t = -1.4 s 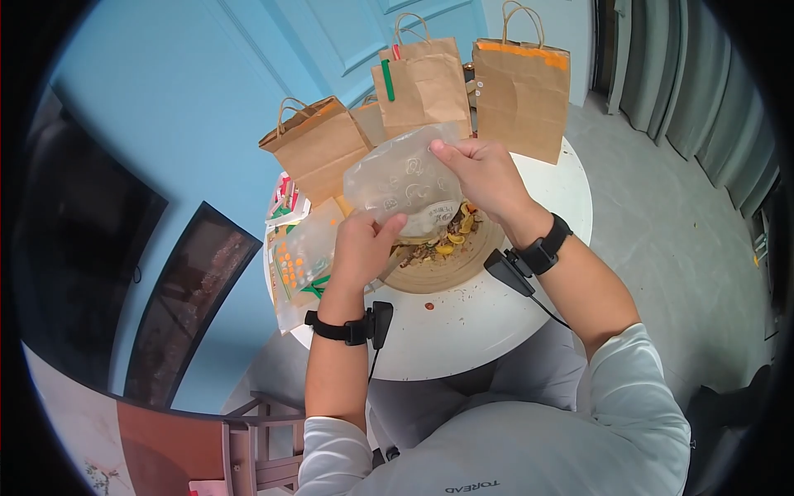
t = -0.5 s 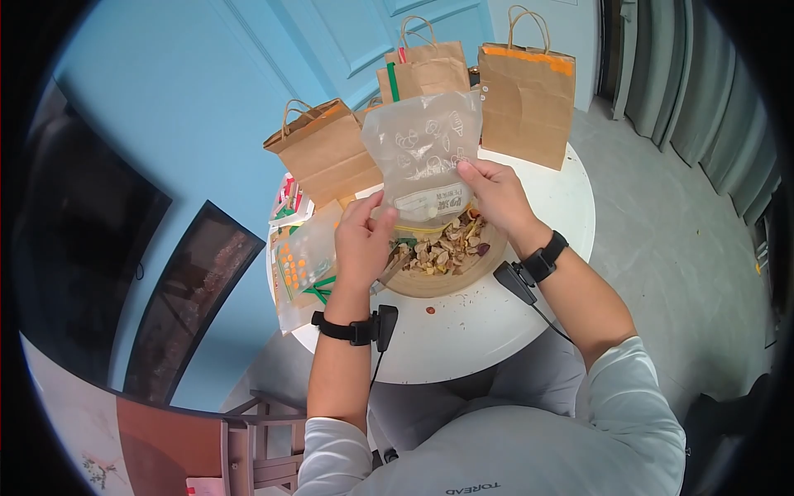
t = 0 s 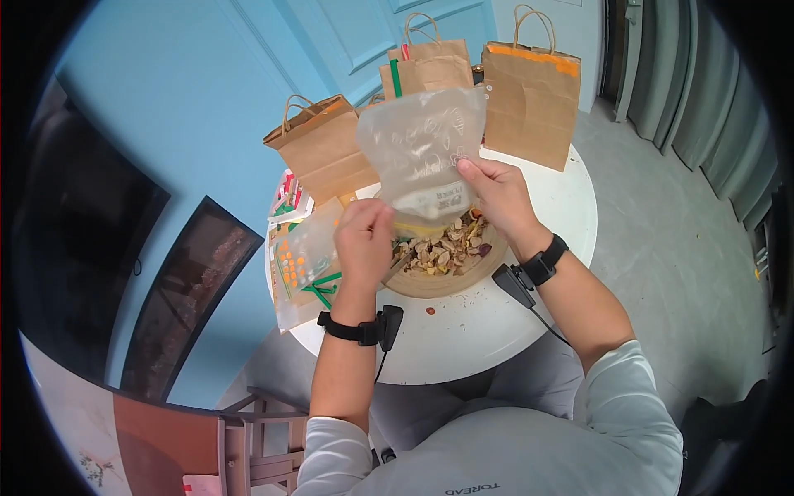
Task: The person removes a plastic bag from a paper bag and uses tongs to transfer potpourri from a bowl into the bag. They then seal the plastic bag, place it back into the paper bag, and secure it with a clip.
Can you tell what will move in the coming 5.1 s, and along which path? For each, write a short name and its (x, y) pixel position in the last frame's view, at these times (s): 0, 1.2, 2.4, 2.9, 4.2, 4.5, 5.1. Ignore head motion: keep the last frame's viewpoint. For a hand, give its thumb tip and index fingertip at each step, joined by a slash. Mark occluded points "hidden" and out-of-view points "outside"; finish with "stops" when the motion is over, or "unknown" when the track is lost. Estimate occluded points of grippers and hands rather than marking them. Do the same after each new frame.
clear zip plastic bag: (423, 156) (400, 163) (473, 161) (479, 283) (481, 301) (496, 295) (492, 278)
left hand: (390, 210)/(390, 207) (394, 220)/(393, 215) (414, 278)/(409, 258) (447, 329)/(451, 328) (517, 356)/(514, 331) (505, 357)/(508, 332) (504, 336)/(502, 331)
right hand: (459, 162)/(451, 163) (465, 196)/(452, 185) (503, 227)/(492, 222) (549, 308)/(522, 270) (503, 323)/(514, 259) (508, 318)/(548, 242) (516, 321)/(504, 309)

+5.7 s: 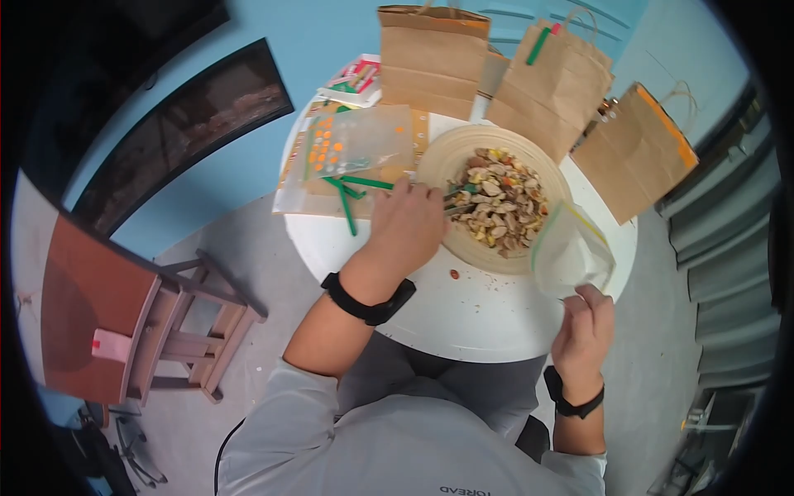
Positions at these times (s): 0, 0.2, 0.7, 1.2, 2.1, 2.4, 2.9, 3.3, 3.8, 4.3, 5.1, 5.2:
clear zip plastic bag: (572, 253) (562, 248) (598, 247) (573, 245) (578, 232) (576, 231) (576, 233) (574, 249) (580, 240) (576, 236) stops
metal tongs: (452, 205) (457, 203) (454, 191) (459, 195) (469, 186) (467, 181) (513, 210) (496, 214) (473, 208) (471, 202) (513, 210) (535, 223)
left hand: (441, 226)/(433, 202) (445, 222)/(440, 201) (437, 206)/(438, 185) (449, 207)/(439, 192) (447, 194)/(437, 179) (445, 190)/(437, 172) (490, 221)/(488, 197) (470, 232)/(464, 202) (456, 224)/(451, 202) (458, 213)/(453, 197) (488, 223)/(487, 199) (508, 237)/(515, 210)
right hand: (571, 309)/(570, 299) (566, 305)/(566, 294) (587, 300)/(591, 286) (566, 296)/(570, 283) (574, 283)/(575, 273) (571, 278)/(572, 271) (567, 274)/(565, 265) (576, 293)/(576, 287) (571, 293)/(573, 283) (570, 289)/(568, 279) (560, 279)/(557, 272) (561, 279)/(559, 272)

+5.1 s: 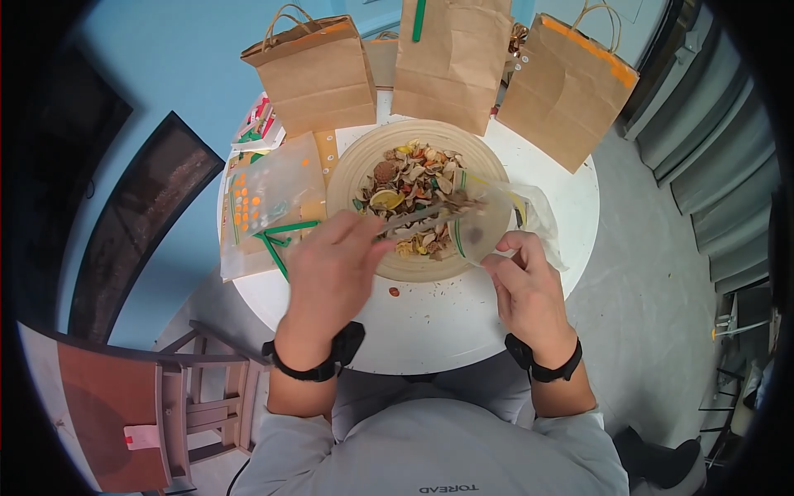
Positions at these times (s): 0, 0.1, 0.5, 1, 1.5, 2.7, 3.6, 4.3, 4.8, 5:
clear zip plastic bag: (505, 221) (499, 218) (496, 219) (491, 223) stops
metal tongs: (408, 223) (438, 228) (338, 248) (347, 234) (346, 232) (343, 236) (353, 231) (362, 225) (384, 207) (440, 222)
left hand: (387, 245)/(376, 223) (416, 251)/(410, 223) (325, 275)/(306, 251) (337, 260)/(322, 239) (338, 253)/(324, 237) (328, 255)/(317, 242) (345, 255)/(328, 239) (344, 243)/(335, 236) (363, 227)/(353, 214) (423, 242)/(419, 219)

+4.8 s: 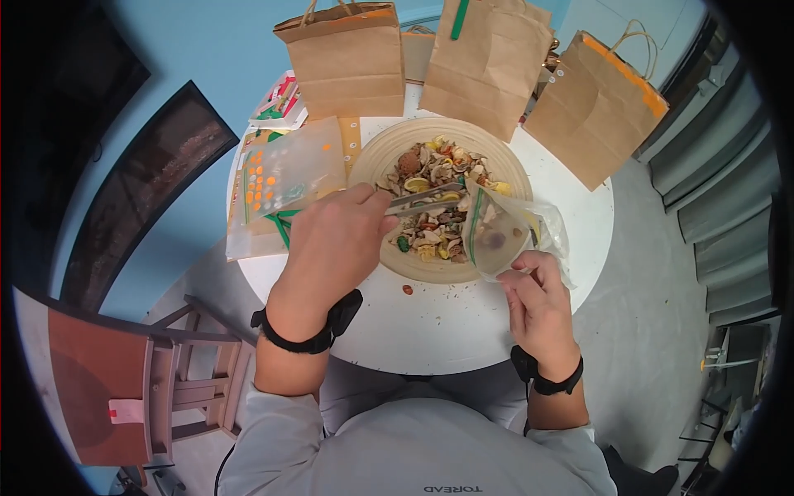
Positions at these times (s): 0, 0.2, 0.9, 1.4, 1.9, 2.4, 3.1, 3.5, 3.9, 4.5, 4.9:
metal tongs: (414, 203) (469, 225) (387, 247) (394, 237) (401, 215) (433, 228) (371, 230) (376, 229) (414, 218) (366, 233) (373, 234)
left hand: (390, 221)/(382, 207) (450, 244)/(448, 220) (370, 267)/(358, 246) (379, 250)/(371, 239) (379, 232)/(371, 217) (418, 252)/(413, 223) (354, 249)/(339, 236) (356, 246)/(345, 237) (392, 241)/(382, 225) (350, 254)/(334, 242) (354, 250)/(344, 242)

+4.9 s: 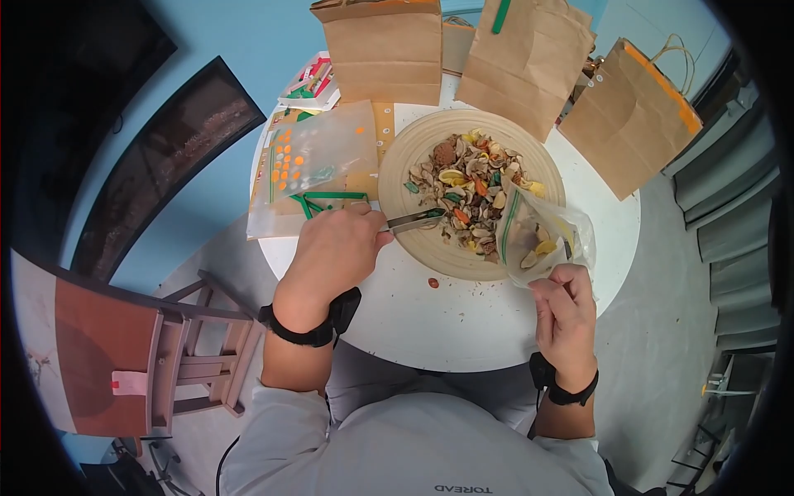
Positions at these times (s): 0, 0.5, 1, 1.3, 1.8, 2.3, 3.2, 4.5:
metal tongs: (404, 223) (473, 228) (396, 164) (416, 160) (454, 202) (401, 201) (423, 195) (407, 182)
round brown potpourri cone: (444, 153) (444, 153) (444, 153) (445, 151) (506, 187) (558, 266) (563, 261) (565, 263)
left hand: (384, 238)/(374, 229) (448, 246)/(438, 231) (380, 186)/(363, 177) (405, 178)/(384, 178) (433, 226)/(423, 200) (379, 226)/(368, 203) (406, 208)/(401, 197) (392, 201)/(382, 182)
right hand: (540, 294)/(535, 287) (536, 294)/(533, 286) (541, 297)/(538, 290) (542, 299)/(538, 291) (543, 293)/(539, 287) (559, 297)/(556, 291) stops

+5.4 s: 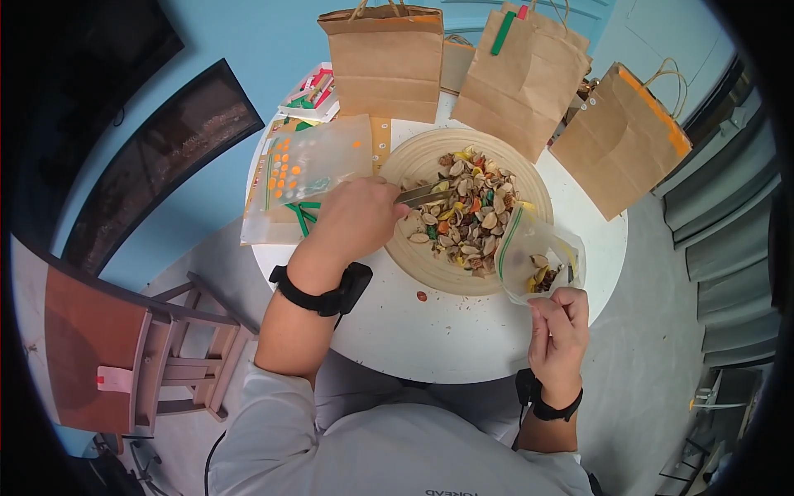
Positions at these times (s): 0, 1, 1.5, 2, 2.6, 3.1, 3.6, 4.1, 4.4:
metal tongs: (416, 197) (390, 180) (364, 146) (358, 146) (499, 251) (434, 259) (440, 244) (445, 233) (499, 272)
left hand: (402, 211)/(385, 209) (383, 201)/(377, 179) (350, 156)/(334, 154) (346, 155)/(331, 156) (465, 259)/(462, 235) (419, 277)/(413, 249) (420, 261)/(416, 245) (425, 252)/(421, 231) (472, 295)/(474, 259)
right hand: (537, 308)/(534, 303) (543, 313)/(541, 306) (537, 310)/(535, 303) (535, 307)/(532, 301) (534, 309)/(532, 302) (550, 315)/(550, 309) (544, 316)/(543, 310) (536, 312)/(535, 304) (534, 312)/(532, 303)

